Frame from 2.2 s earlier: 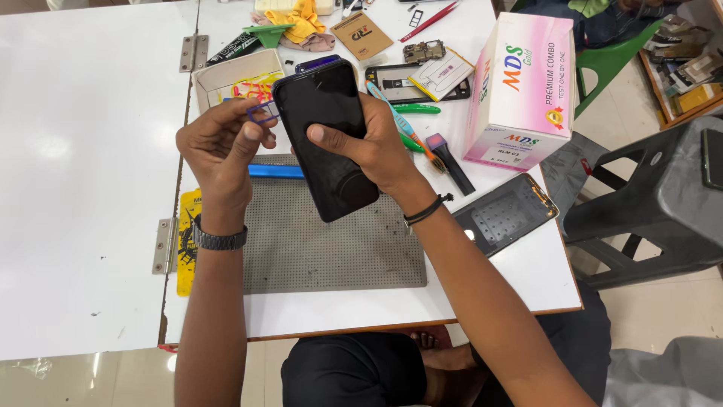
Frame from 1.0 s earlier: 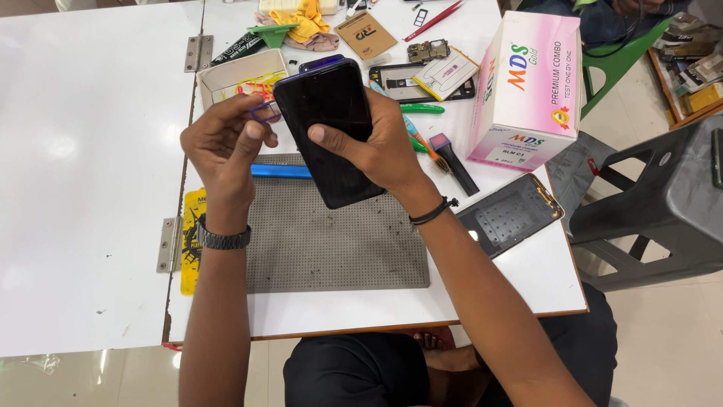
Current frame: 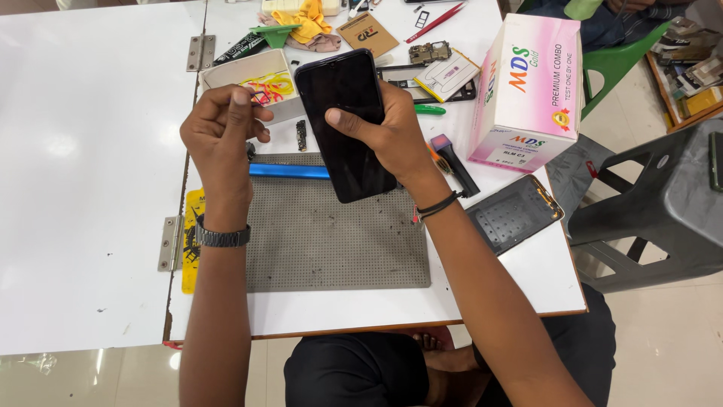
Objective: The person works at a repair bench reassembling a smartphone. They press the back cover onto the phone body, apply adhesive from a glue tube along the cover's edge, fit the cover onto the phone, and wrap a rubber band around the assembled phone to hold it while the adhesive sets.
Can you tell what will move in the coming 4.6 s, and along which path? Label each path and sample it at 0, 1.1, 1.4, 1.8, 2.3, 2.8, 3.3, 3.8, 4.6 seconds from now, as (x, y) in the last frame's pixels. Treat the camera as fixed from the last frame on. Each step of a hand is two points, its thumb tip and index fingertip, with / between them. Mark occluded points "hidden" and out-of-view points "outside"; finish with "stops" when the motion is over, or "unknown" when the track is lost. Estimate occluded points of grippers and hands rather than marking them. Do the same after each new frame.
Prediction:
smartphone body with exposed battery: (346, 127) (340, 139) (340, 139) (338, 141) (337, 144) (334, 154) (323, 173) (316, 182) (296, 175)
small purple SIM tray: (254, 104) (280, 106) (283, 107) (284, 108) hidden hidden hidden hidden hidden
left hand: (241, 90)/(250, 92) (269, 99)/(271, 90) (273, 101)/(274, 92) (276, 103)/(276, 94) (282, 109)/(274, 92) (245, 132)/(279, 100) (254, 145)/(294, 101) (252, 140)/(304, 93) (247, 137)/(271, 95)
right hand: (331, 115)/(334, 102) (323, 125)/(323, 110) (324, 124)/(324, 109) (322, 126)/(322, 110) (317, 131)/(321, 113) (319, 142)/(317, 128) (307, 155)/(297, 145) (301, 157)/(291, 160) (289, 154)/(291, 132)

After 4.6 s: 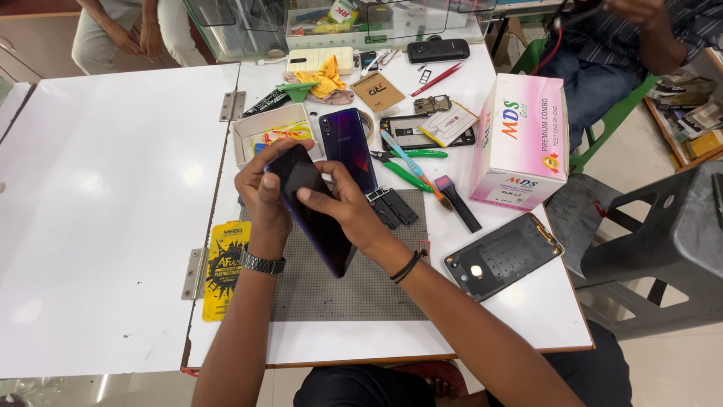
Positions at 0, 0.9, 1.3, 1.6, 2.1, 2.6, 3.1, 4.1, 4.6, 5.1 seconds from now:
smartphone body with exposed battery: (312, 211) (323, 188) (315, 197) (324, 190) (326, 189) (300, 176) (315, 170) (270, 160) (277, 163) (263, 175)
glossy purple phone back cover: (348, 147) (348, 147) (348, 147) (348, 147) (348, 147) (348, 147) (348, 147) (344, 152) (340, 143) (281, 155)
left hand: (273, 178)/(293, 142) (261, 146)/(299, 142) (287, 165)/(320, 150) (296, 157)/(316, 157) (299, 165)/(312, 167) (283, 148)/(292, 152) (282, 155)/(312, 156) (216, 153)/(258, 119) (216, 158)/(266, 122) (220, 156)/(258, 125)
right hand: (307, 193)/(308, 174) (340, 165)/(292, 174) (335, 171)/(285, 174) (347, 159)/(290, 167) (350, 156)/(296, 167) (333, 164)/(316, 177) (347, 158)/(329, 166) (349, 172)/(373, 147) (361, 157)/(367, 132) (325, 170)/(336, 149)

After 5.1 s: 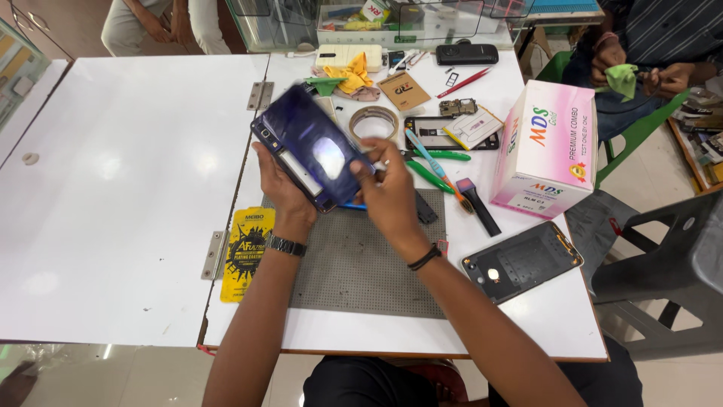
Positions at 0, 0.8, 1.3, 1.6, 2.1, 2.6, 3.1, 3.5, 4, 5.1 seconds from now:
smartphone body with exposed battery: (288, 164) (295, 155) (302, 159) (304, 157) (303, 157) (303, 158) (297, 157) (301, 157) stops
glossy purple phone back cover: (313, 144) (298, 150) (302, 155) (302, 153) (302, 153) (306, 154) (300, 153) (305, 153) stops
left hand: (250, 141)/(287, 115) (269, 137)/(306, 118) (252, 149)/(302, 116) (257, 145)/(304, 114) (276, 140)/(317, 119) (264, 142)/(319, 125) (252, 136)/(317, 121) (261, 136)/(314, 120) (265, 132)/(314, 123) (263, 133)/(312, 115)
right hand: (351, 163)/(362, 143) (324, 218)/(338, 158) (325, 215)/(338, 156) (325, 214)/(339, 153) (323, 216)/(333, 154) (322, 216)/(332, 156) (333, 213)/(322, 154) (329, 214)/(326, 156) (336, 202)/(329, 158) (341, 185)/(346, 167)

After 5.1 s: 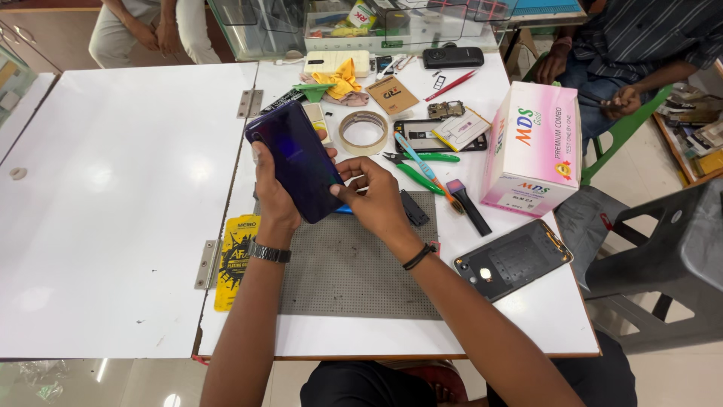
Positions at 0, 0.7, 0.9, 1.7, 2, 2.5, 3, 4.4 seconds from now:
left hand: (253, 142)/(301, 122) (265, 148)/(305, 122) (258, 143)/(306, 122) (244, 145)/(306, 122) (245, 146)/(305, 122) (263, 145)/(307, 123) (264, 149)/(307, 123) (273, 142)/(314, 130)

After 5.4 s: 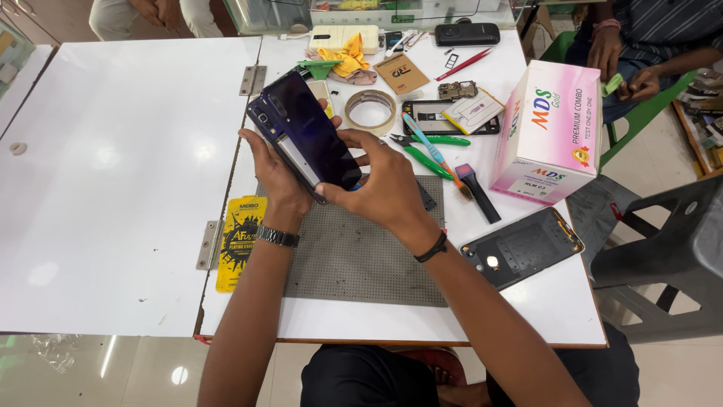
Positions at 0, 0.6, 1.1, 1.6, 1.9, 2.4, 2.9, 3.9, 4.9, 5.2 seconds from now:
smartphone body with exposed battery: (288, 153) (297, 153) (296, 155) (292, 148) (283, 138) (292, 151) (301, 156) (317, 152) (305, 155) (303, 152)
glossy purple phone back cover: (311, 133) (312, 135) (312, 140) (321, 132) (320, 136) (319, 134) (324, 134) (319, 144) (304, 151) (303, 149)
left hand: (238, 131)/(298, 96) (259, 125)/(305, 95) (268, 125)/(295, 113) (262, 127)/(286, 122) (257, 133)/(289, 130) (271, 142)/(295, 133) (266, 127)/(306, 114) (252, 113)/(303, 82) (243, 136)/(299, 103) (239, 138)/(298, 103)
right hand: (322, 194)/(342, 135) (320, 191)/(339, 139) (320, 192)/(346, 137) (321, 184)/(347, 143) (316, 191)/(347, 147) (319, 186)/(351, 139) (323, 184)/(352, 142) (330, 189)/(348, 148) (320, 200)/(330, 153) (320, 200)/(330, 153)

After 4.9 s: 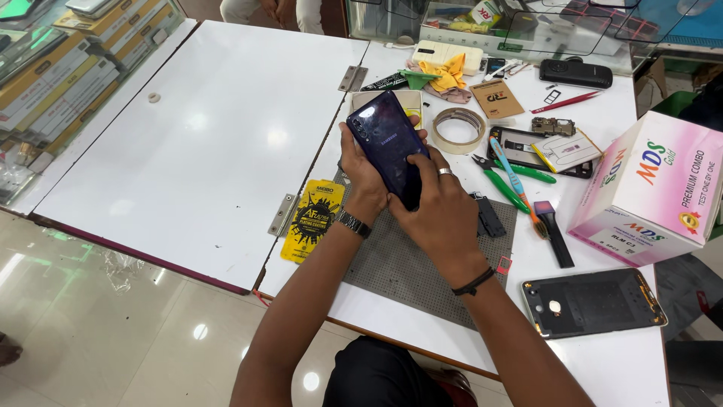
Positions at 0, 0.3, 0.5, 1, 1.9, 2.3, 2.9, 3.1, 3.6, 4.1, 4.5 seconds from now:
smartphone body with exposed battery: (387, 155) (387, 152) (388, 151) (390, 149) (394, 158) (386, 159) (370, 145) (384, 140) (394, 145) (388, 168) (371, 207)
glossy purple phone back cover: (390, 150) (389, 148) (391, 148) (392, 146) (394, 156) (383, 158) (368, 144) (384, 139) (394, 143) (388, 166) (372, 204)
left hand: (339, 126)/(395, 106) (335, 126)/(395, 106) (336, 125)/(395, 105) (336, 124)/(399, 104) (402, 130)/(405, 125) (380, 130)/(390, 130) (343, 114)/(360, 111) (352, 115)/(373, 90) (337, 116)/(385, 90) (339, 112)/(392, 111) (359, 119)/(398, 135)
right hand: (392, 200)/(415, 158) (393, 200)/(414, 158) (394, 200)/(415, 158) (397, 199)/(412, 162) (417, 172)/(427, 151) (399, 178)/(410, 154) (397, 181)/(410, 174) (410, 174)/(426, 155) (388, 202)/(433, 146) (392, 224)/(421, 170) (391, 255)/(414, 203)

